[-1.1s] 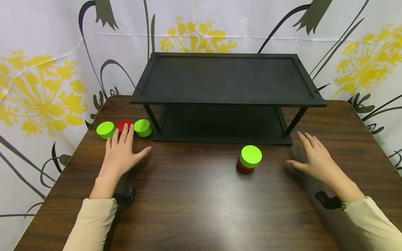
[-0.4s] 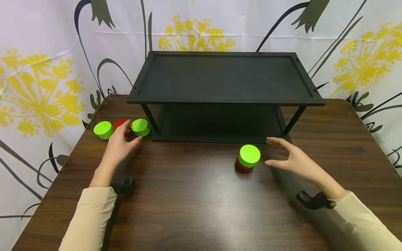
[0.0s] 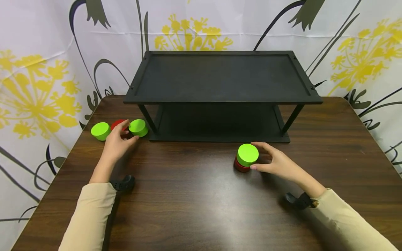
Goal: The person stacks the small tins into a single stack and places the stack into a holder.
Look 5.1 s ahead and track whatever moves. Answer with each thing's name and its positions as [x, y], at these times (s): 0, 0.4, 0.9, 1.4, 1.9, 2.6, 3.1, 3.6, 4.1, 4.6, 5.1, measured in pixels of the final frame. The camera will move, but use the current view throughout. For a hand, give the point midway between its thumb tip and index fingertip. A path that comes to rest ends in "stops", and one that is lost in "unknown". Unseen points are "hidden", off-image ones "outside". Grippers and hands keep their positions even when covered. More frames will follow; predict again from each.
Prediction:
green-and-red tin stack: [246, 158] [246, 158] [247, 157] [247, 157] [247, 157] [246, 157] [245, 157] [245, 157] [245, 157] [242, 156] [237, 157]
round green tin: [138, 128] [138, 128] [139, 128] [141, 128] [141, 129] [132, 129] [132, 127] [151, 135] [176, 140] [200, 145] [210, 148]
left hand: [127, 129] [127, 127] [130, 128] [133, 129] [134, 129] [124, 128] [123, 126] [143, 134] [168, 140] [191, 146] [201, 149]
right hand: [243, 154] [238, 157] [238, 158] [238, 158] [238, 158] [237, 159] [237, 160] [237, 158] [237, 158] [235, 158] [230, 158]

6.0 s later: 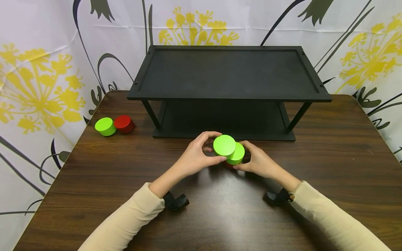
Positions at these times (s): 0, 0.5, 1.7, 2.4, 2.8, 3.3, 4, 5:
round green tin: [224, 146] [227, 146] [232, 146] stops
left hand: [215, 147] [218, 147] [221, 145] [194, 135] [176, 132] [151, 128] [121, 124] [112, 121]

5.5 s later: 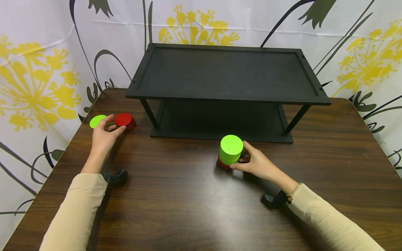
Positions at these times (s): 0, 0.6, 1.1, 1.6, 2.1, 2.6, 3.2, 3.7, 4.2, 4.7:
round red tin: [125, 122] [127, 121] [128, 122] [129, 124] [124, 119] [112, 108] [103, 91] [102, 74] [139, 78] [176, 90]
left hand: [113, 120] [116, 118] [119, 120] [121, 122] [114, 116] [102, 106] [94, 88] [92, 72] [129, 76] [164, 88]

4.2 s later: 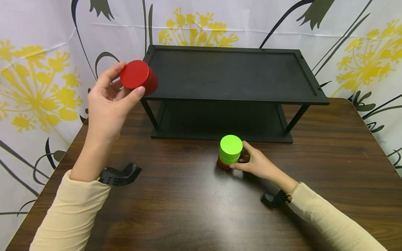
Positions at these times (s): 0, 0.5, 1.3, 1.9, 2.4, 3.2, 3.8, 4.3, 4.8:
round red tin: [139, 78] [174, 89] [213, 120] [225, 136] [228, 139] [233, 140] stops
left hand: [129, 77] [164, 89] [204, 119] [216, 135] [218, 139] [223, 139] stops

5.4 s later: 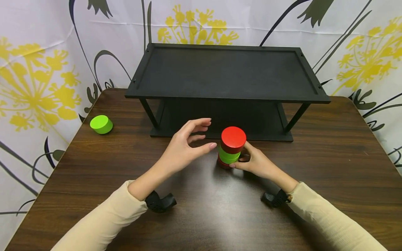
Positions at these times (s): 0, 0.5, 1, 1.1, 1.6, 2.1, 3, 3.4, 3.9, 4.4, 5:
left hand: [205, 133] [186, 128] [163, 123] [158, 122] [138, 118] [115, 116] [95, 119] [89, 121] [90, 121] [92, 122] [93, 123]

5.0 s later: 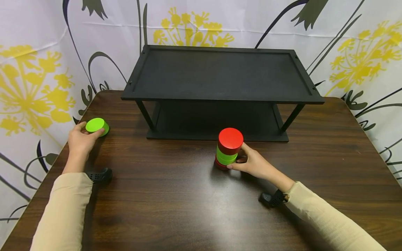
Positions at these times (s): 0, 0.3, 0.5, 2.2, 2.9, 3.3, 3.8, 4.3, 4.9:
round green tin: [97, 127] [97, 127] [97, 127] [82, 91] [120, 91] [146, 98] [185, 109] [217, 122] [232, 131]
left hand: [88, 125] [89, 126] [88, 126] [73, 91] [109, 90] [137, 97] [175, 110] [207, 122] [222, 129]

